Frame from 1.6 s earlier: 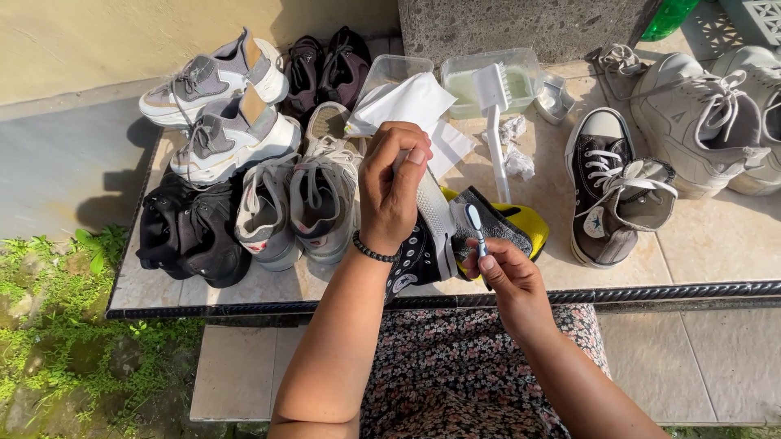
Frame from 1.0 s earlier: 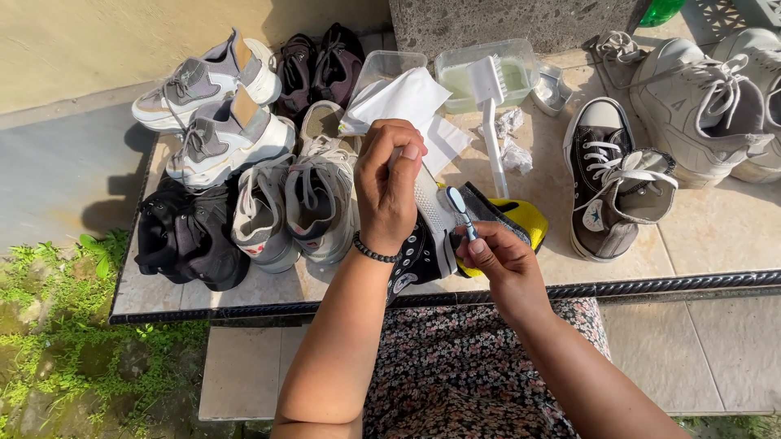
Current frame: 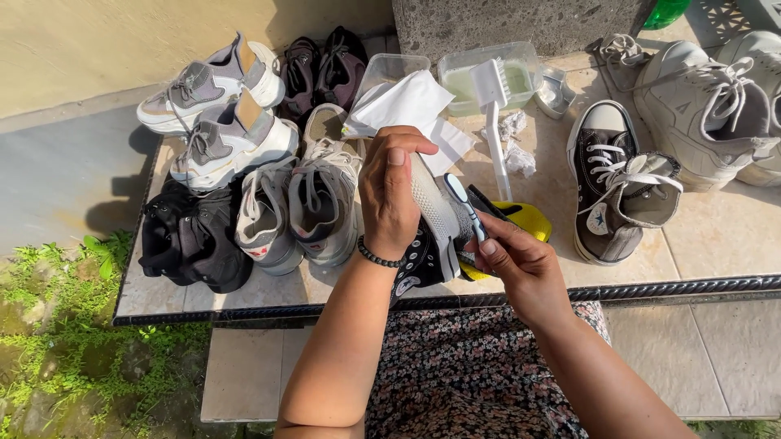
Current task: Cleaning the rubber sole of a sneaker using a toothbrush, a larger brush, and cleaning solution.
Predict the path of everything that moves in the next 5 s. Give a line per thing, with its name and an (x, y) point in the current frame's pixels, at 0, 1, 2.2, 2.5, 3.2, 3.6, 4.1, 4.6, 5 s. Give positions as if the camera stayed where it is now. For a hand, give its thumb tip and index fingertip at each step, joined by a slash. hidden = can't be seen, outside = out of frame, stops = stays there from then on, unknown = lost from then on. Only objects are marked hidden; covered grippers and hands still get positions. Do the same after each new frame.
black and white toothbrush: (477, 227) (480, 246) (459, 251) (453, 226) (462, 218) (462, 221) (458, 229) (459, 223) (449, 248)
left hand: (393, 148)/(432, 155) (403, 145)/(415, 128) (383, 166)/(417, 153) (386, 163)/(417, 146) (398, 168)/(429, 148) (399, 169)/(429, 150) (392, 168)/(426, 148) (393, 172)/(426, 150) (390, 166)/(421, 145)
right hand: (484, 245)/(477, 216) (488, 262)/(479, 237) (468, 276)/(459, 248) (461, 249)/(456, 218) (472, 242)/(467, 210) (473, 246)/(465, 213) (468, 250)/(462, 220) (473, 246)/(465, 212) (459, 269)/(450, 237)

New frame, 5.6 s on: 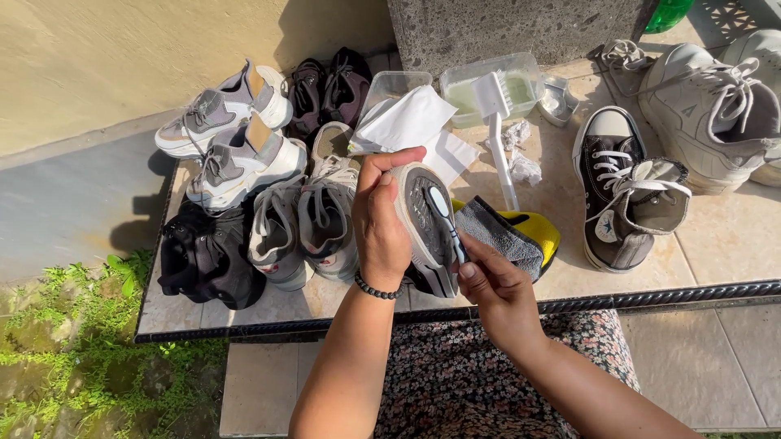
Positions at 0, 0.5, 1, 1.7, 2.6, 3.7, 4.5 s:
black and white toothbrush: (455, 241) (454, 243) (456, 239) (454, 224) (464, 262) (552, 184) (559, 129)
left hand: (386, 179)/(415, 154) (380, 178)/(409, 155) (382, 178)/(406, 158) (382, 179)/(410, 161) (360, 181)/(379, 163) (382, 196)/(401, 176) (371, 195)/(392, 174)
right hand: (463, 266)/(457, 235) (464, 265)/(459, 235) (463, 259)/(459, 231) (464, 253)/(462, 219) (475, 285)/(469, 258) (555, 210)/(552, 183) (536, 167)/(561, 137)

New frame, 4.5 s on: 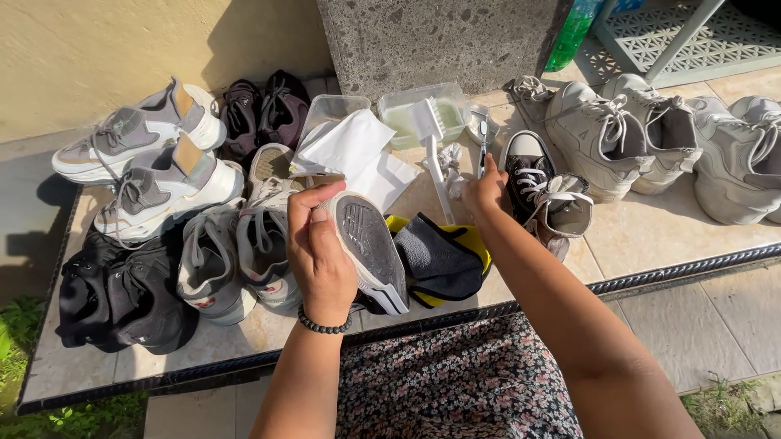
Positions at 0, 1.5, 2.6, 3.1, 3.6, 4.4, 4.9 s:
large white scrub brush: (431, 149) (433, 107) (428, 218) (428, 233) (441, 219) (446, 203) (450, 211)
left hand: (320, 211)/(340, 189) (321, 209)/(343, 189) (314, 209)/(339, 190) (330, 208)/(359, 195) (337, 217)/(363, 199) (332, 209)/(359, 201) (328, 210)/(356, 197)
right hand: (467, 184)/(485, 156) (444, 130)/(445, 130) (468, 238)/(453, 226) (463, 252)/(454, 242) (474, 235)/(471, 234) (475, 228)/(472, 229) (474, 237)/(471, 247)

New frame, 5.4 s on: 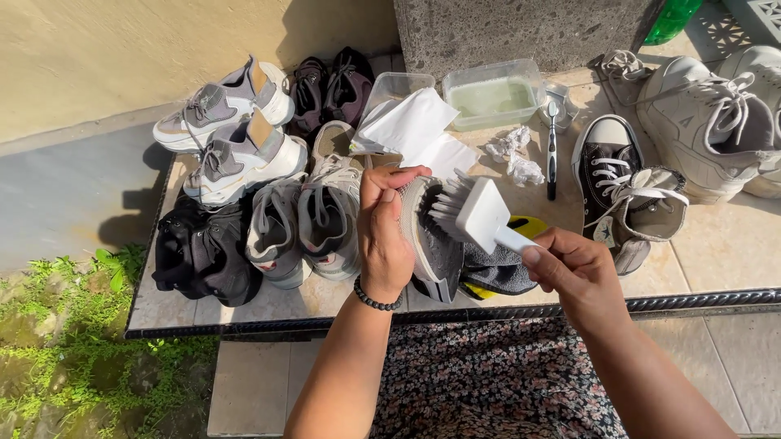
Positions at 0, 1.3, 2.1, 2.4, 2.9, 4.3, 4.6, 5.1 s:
large white scrub brush: (502, 233) (497, 238) (513, 234) (519, 248) (490, 271) (521, 246) (494, 246) (485, 255)
left hand: (387, 193)/(416, 185) (403, 186)/(430, 177) (412, 187)/(441, 179) (397, 186)/(423, 175) (396, 195)/(424, 181) (387, 174)/(417, 162) (384, 172)/(415, 161) (389, 180)/(421, 172)
right hand: (525, 251)/(526, 266) (521, 259)/(522, 276) (534, 259)/(528, 279) (541, 271)/(533, 290) (507, 292)/(504, 308) (538, 276)/(522, 290) (528, 290)/(511, 247) (516, 292)/(501, 256)

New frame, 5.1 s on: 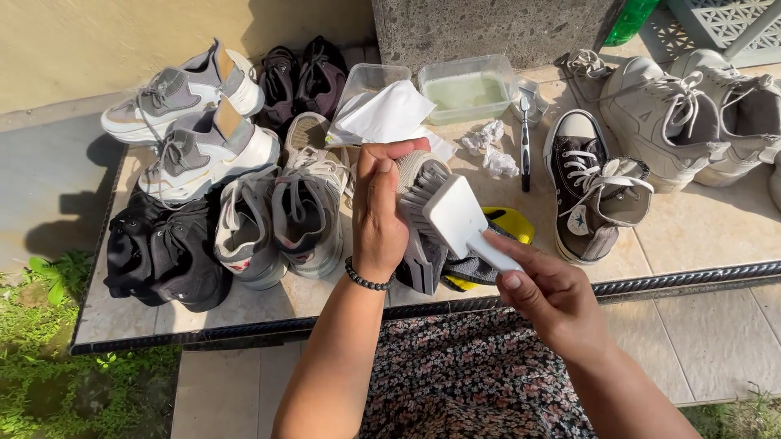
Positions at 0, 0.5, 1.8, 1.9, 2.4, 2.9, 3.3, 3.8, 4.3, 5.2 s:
black high-top canvas sneaker: (419, 232) (427, 227) (412, 216) (409, 217) (408, 218) (411, 216) (403, 215) stops
large white scrub brush: (473, 239) (499, 206) (475, 238) (462, 238) (457, 237) (485, 223) (476, 242) (464, 244) (456, 246) (486, 236)
left hand: (381, 161)/(413, 153) (386, 170)/(421, 156) (364, 154)/(396, 143) (369, 154)/(401, 142) (369, 147)/(394, 140) (357, 151)/(383, 143) (345, 161)/(366, 151) stops
right hand: (505, 274)/(489, 239) (528, 245)/(515, 208) (501, 280)/(492, 238) (483, 276)/(474, 239) (482, 272)/(473, 235) (508, 258)/(498, 224) (497, 267)/(486, 242) (486, 269)/(475, 241) (481, 273)/(468, 245) (506, 261)/(497, 232)

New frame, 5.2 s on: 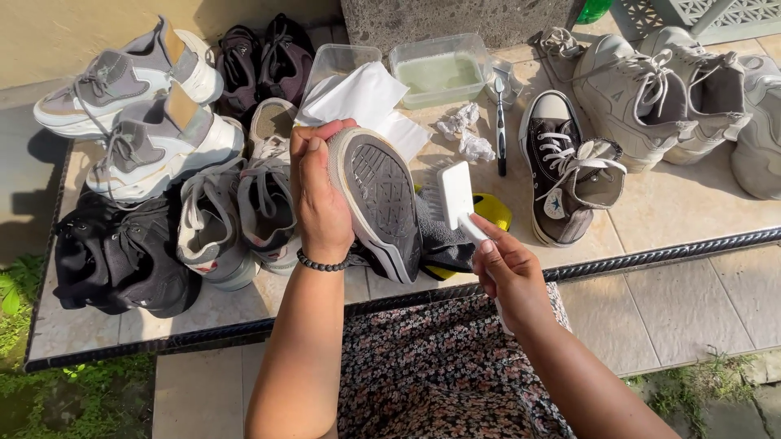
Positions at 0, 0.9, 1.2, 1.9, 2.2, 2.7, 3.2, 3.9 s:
black high-top canvas sneaker: (376, 205) (377, 195) (379, 205) (380, 209) (369, 214) (366, 211) (359, 216) (368, 222)
large white scrub brush: (464, 219) (428, 249) (464, 235) (461, 239) (434, 257) (438, 263) (477, 250) (500, 224)
left hand: (311, 143)/(334, 134) (321, 142)/(344, 132) (311, 143)/(336, 134) (382, 187)/(336, 139) (348, 185)/(306, 147) (341, 191)/(297, 136) (314, 189)/(328, 171) (327, 203)/(326, 182)
right hand: (484, 244)/(474, 215) (452, 281)/(441, 246) (485, 260)/(477, 232) (485, 263)/(473, 232) (462, 274)/(447, 253) (465, 279)/(452, 260) (493, 276)/(487, 252) (522, 263)/(516, 237)

